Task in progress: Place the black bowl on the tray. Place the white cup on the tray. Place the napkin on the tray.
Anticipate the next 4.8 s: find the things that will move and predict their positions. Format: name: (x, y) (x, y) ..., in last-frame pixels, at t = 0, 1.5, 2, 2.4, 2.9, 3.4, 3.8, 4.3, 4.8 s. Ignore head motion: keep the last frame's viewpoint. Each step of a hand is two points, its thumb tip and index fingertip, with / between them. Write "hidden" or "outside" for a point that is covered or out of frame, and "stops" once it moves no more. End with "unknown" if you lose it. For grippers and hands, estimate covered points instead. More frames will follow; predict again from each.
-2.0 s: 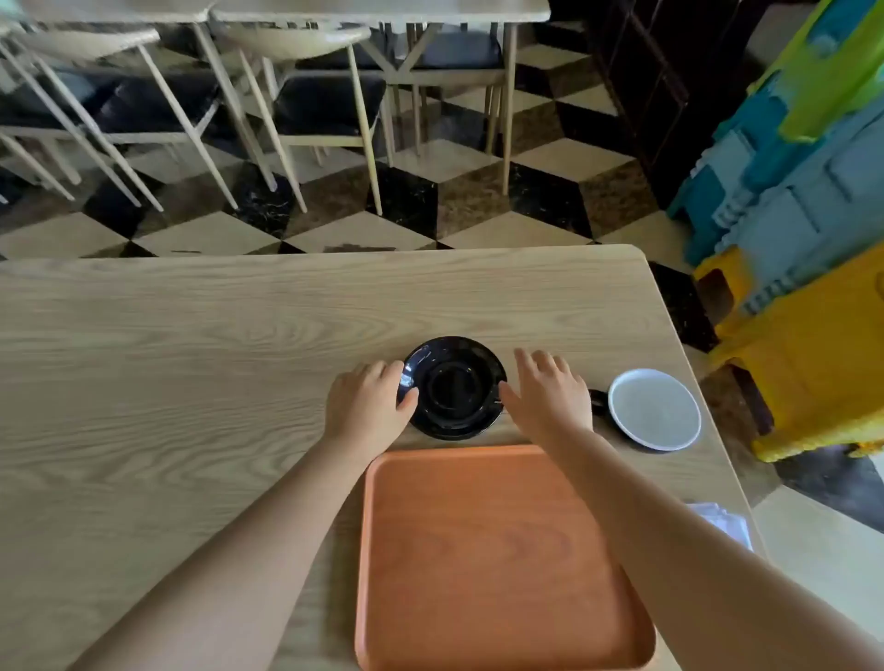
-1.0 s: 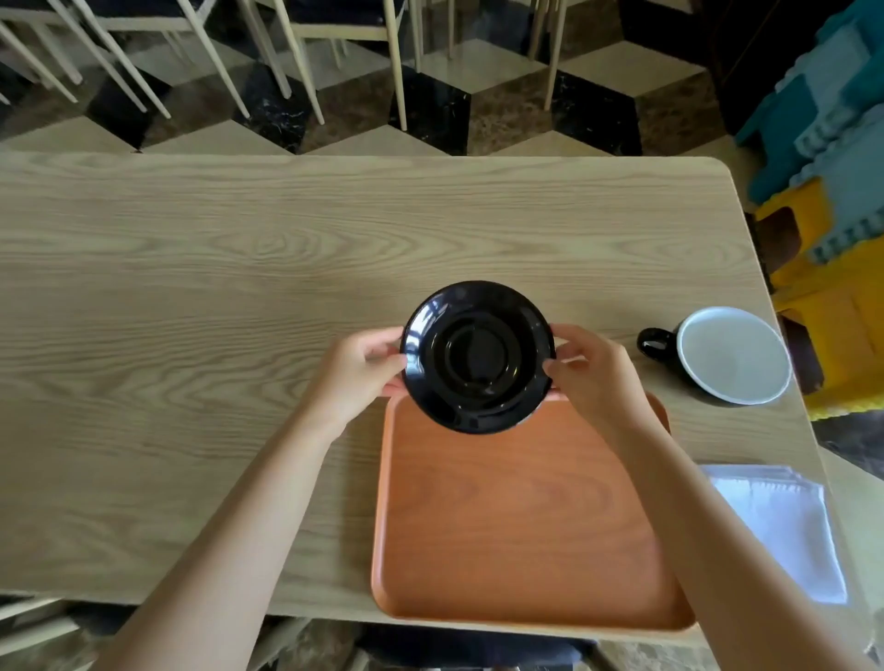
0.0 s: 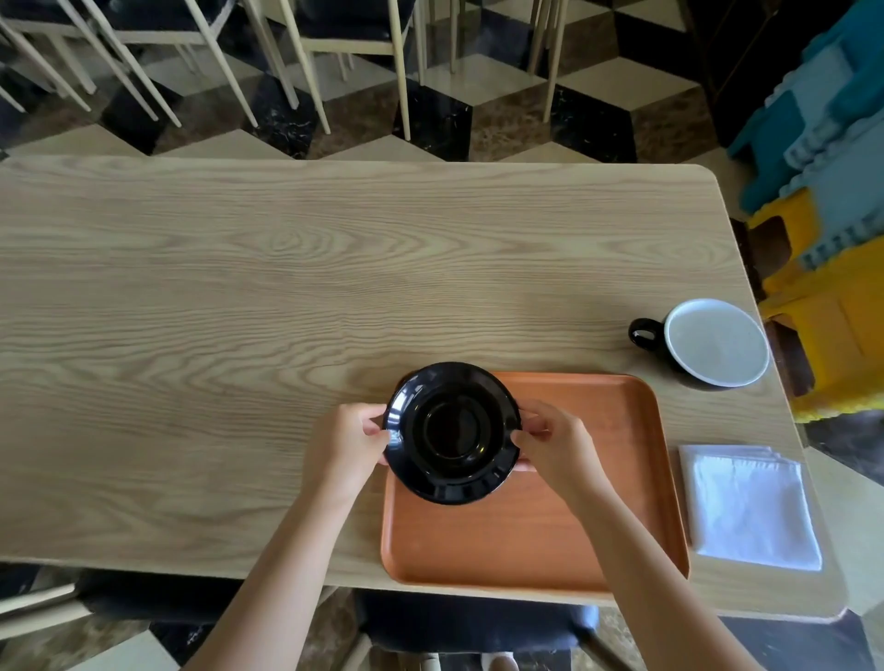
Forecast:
white and black cup: (714, 343) (704, 349) (635, 377) (624, 400) stops
folded white napkin: (750, 506) (750, 506) (750, 506) (750, 506) (750, 506) (750, 506) (769, 511) (808, 528) (666, 528)
left hand: (385, 430)/(393, 400) (663, 336)/(676, 299) (593, 368)/(597, 331) (583, 394)/(577, 356) (584, 397)/(577, 357) (718, 572)/(710, 526) (709, 577)/(693, 519) (698, 517)/(688, 480) (606, 527)/(615, 509)
right hand: (520, 438)/(500, 402) (758, 355)/(739, 330) (683, 376)/(665, 347) (673, 395)/(653, 369) (672, 394)/(657, 369) (745, 535)/(756, 479) (797, 511)/(788, 509) (802, 511)/(798, 505) (706, 532)/(703, 492)

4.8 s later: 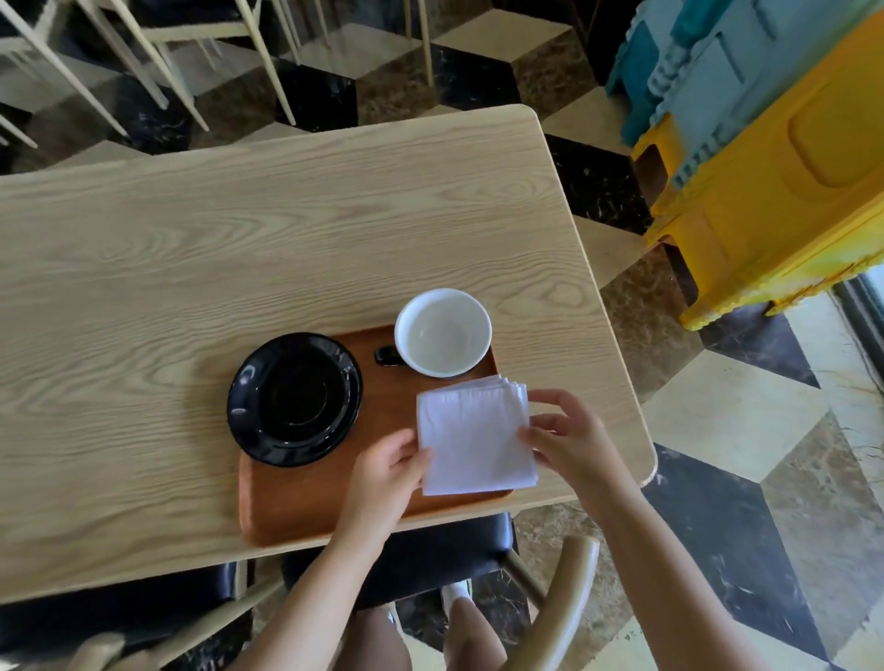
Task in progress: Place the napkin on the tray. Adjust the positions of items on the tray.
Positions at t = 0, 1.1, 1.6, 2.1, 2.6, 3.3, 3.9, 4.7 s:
black saucer-like bowl: (296, 398) (296, 398) (296, 398) (299, 409) (295, 435) (287, 436) stops
white and black cup: (442, 333) (442, 333) (442, 333) (442, 333) (442, 333) (442, 333) (435, 337) (416, 351)
folded white napkin: (475, 437) (448, 448) stops
left hand: (434, 450)/(441, 433) (451, 528)/(445, 460) (299, 489)/(297, 448) (281, 521)/(285, 469) (273, 554)/(279, 496) (346, 370)/(345, 344) (396, 344)/(386, 333) (354, 368)/(348, 343)
right hand: (523, 434)/(520, 400) (480, 475)/(472, 441) (353, 472)/(338, 427) (345, 492)/(332, 450) (327, 515)/(331, 478) (447, 360)/(451, 347) (479, 331)/(473, 320) (466, 369)/(469, 343)

